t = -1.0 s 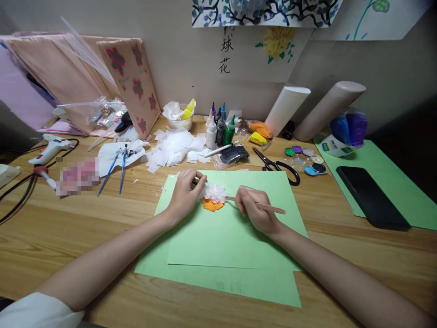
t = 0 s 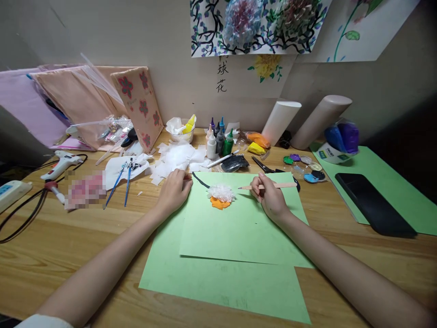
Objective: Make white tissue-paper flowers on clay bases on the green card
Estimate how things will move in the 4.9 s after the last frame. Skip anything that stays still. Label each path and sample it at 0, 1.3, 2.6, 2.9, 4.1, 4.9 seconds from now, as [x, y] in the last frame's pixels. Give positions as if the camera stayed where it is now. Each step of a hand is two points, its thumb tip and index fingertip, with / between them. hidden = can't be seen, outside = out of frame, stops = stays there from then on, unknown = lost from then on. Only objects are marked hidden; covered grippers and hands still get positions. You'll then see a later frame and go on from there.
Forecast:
wooden craft tool with metal tip: [268, 186] [267, 191] [253, 222] [252, 216] [262, 226] [275, 227]
small white tissue square: hidden [223, 223] [226, 206] hidden hidden hidden
left hand: [191, 182]/[191, 181] [222, 213]/[222, 217] [211, 196]/[215, 194] [216, 200]/[217, 196] [196, 183]/[198, 177] [220, 223]/[237, 214]
right hand: [262, 169]/[257, 193] [260, 175]/[254, 199] [235, 214]/[241, 227] [233, 204]/[239, 221] [246, 211]/[247, 231] [266, 210]/[263, 232]

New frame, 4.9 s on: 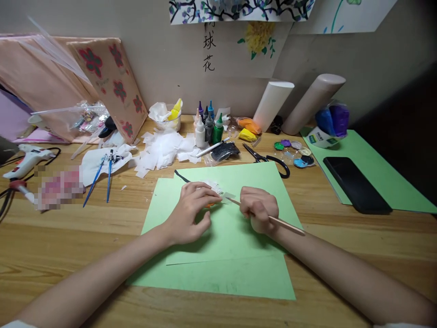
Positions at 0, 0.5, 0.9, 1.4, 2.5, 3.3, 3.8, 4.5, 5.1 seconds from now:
wooden craft tool with metal tip: [264, 215] [247, 207] [245, 201] [249, 203] [255, 199] [257, 200] [261, 215] [249, 209] [245, 197]
small white tissue square: hidden hidden hidden hidden hidden [190, 161] [219, 201] [217, 197] hidden
left hand: [208, 214]/[226, 203] [207, 207]/[219, 200] [197, 193]/[200, 191] [196, 192]/[200, 190] [193, 179]/[192, 157] [185, 173]/[191, 158] [211, 205]/[222, 198] [201, 190]/[205, 188] [198, 189]/[202, 192]
right hand: [255, 199]/[251, 220] [230, 196]/[234, 213] [227, 189]/[233, 208] [233, 190]/[237, 212] [246, 181]/[242, 206] [249, 182]/[243, 207] [248, 198]/[247, 222] [234, 197]/[238, 215] [227, 185]/[233, 207]

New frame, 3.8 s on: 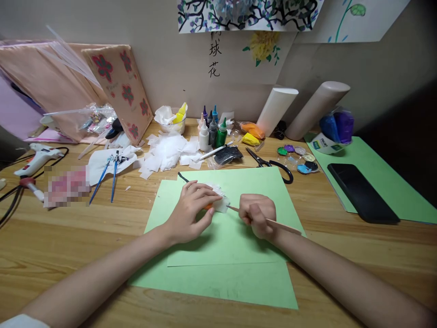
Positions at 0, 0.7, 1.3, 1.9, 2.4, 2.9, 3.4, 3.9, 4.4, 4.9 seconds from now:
wooden craft tool with metal tip: [264, 220] [251, 213] [248, 201] [248, 200] [247, 209] [260, 213] [264, 214] [264, 231] [250, 223] [245, 215]
small white tissue square: hidden hidden hidden hidden hidden hidden [200, 191] [222, 208] [220, 205] [220, 202]
left hand: [213, 209]/[224, 201] [204, 193]/[208, 191] [201, 192]/[205, 194] [199, 189]/[203, 192] [194, 179]/[199, 179] [191, 180]/[196, 169] [200, 187]/[200, 186] [216, 207]/[217, 201] [216, 204]/[217, 199] [202, 188]/[203, 200]
right hand: [251, 202]/[249, 226] [237, 201]/[240, 219] [230, 189]/[235, 211] [230, 187]/[235, 210] [231, 195]/[236, 215] [246, 196]/[244, 220] [254, 197]/[250, 220] [247, 217]/[249, 235] [233, 209]/[237, 227] [229, 203]/[234, 221]

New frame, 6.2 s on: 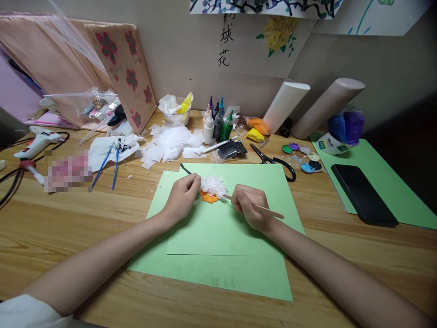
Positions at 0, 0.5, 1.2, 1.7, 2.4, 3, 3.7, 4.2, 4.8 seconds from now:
wooden craft tool with metal tip: [253, 206] [257, 209] [257, 205] [261, 214] [243, 216] [243, 206] [243, 204] [254, 211] [258, 210]
small white tissue square: hidden hidden [203, 165] [215, 203] [215, 197] hidden hidden hidden hidden
left hand: [200, 177]/[192, 191] [201, 171]/[203, 159] [199, 179]/[210, 166] [204, 193]/[215, 200] [203, 190]/[213, 196] [197, 184]/[193, 192] [196, 184]/[193, 192] [196, 172]/[193, 161] [192, 182]/[204, 175]
right hand: [237, 191]/[241, 213] [244, 193]/[244, 216] [242, 190]/[241, 212] [249, 198]/[246, 222] [226, 204]/[228, 217] [226, 194]/[230, 212] [227, 192]/[230, 210] [239, 195]/[239, 216] [245, 192]/[241, 214]

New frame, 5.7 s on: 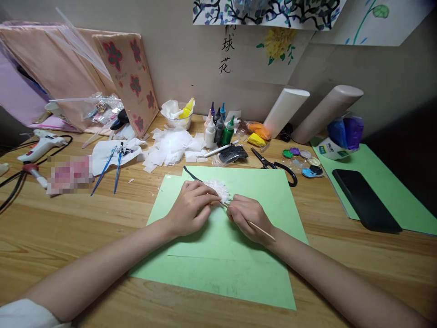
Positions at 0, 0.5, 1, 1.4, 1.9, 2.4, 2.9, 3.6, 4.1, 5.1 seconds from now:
wooden craft tool with metal tip: [248, 221] [245, 215] [256, 223] [261, 224] [248, 215] [253, 211] [257, 232] [248, 218] [251, 221] [246, 215]
small white tissue square: [216, 213] [220, 212] [219, 219] [219, 223] [218, 225] [217, 219] [218, 217] [221, 209] [222, 208] hidden
left hand: [209, 204]/[223, 203] [201, 195]/[206, 203] [210, 213]/[216, 214] [217, 218]/[218, 217] [217, 219]/[215, 219] [215, 219]/[215, 218] [217, 210]/[216, 208] [209, 189]/[202, 201] [210, 195]/[204, 207] [212, 196]/[205, 207]
right hand: [232, 207]/[234, 224] [227, 200]/[231, 217] [240, 207]/[243, 230] [246, 207]/[246, 230] [230, 202]/[233, 220] [235, 197]/[238, 217] [240, 219]/[245, 238] [231, 204]/[234, 222] [235, 207]/[238, 225] [227, 203]/[231, 218]

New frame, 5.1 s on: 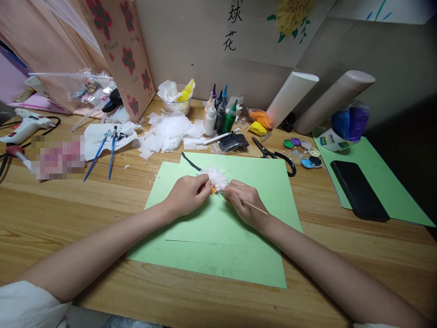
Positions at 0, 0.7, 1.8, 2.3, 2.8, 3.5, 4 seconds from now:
wooden craft tool with metal tip: [244, 202] [246, 201] [259, 207] [246, 178] [225, 208] [219, 200] [227, 208]
small white tissue square: hidden hidden [217, 203] [204, 200] [197, 193] hidden hidden
left hand: [210, 184]/[203, 194] [208, 183]/[200, 194] [201, 200]/[216, 198] [188, 198]/[206, 199] [188, 191]/[201, 190] [184, 185]/[188, 188] [181, 176]/[186, 176]
right hand: [226, 190]/[229, 205] [229, 188]/[233, 206] [246, 189]/[242, 212] [240, 161]/[247, 192] [210, 195]/[213, 212] [204, 186]/[207, 201] [213, 192]/[214, 210]

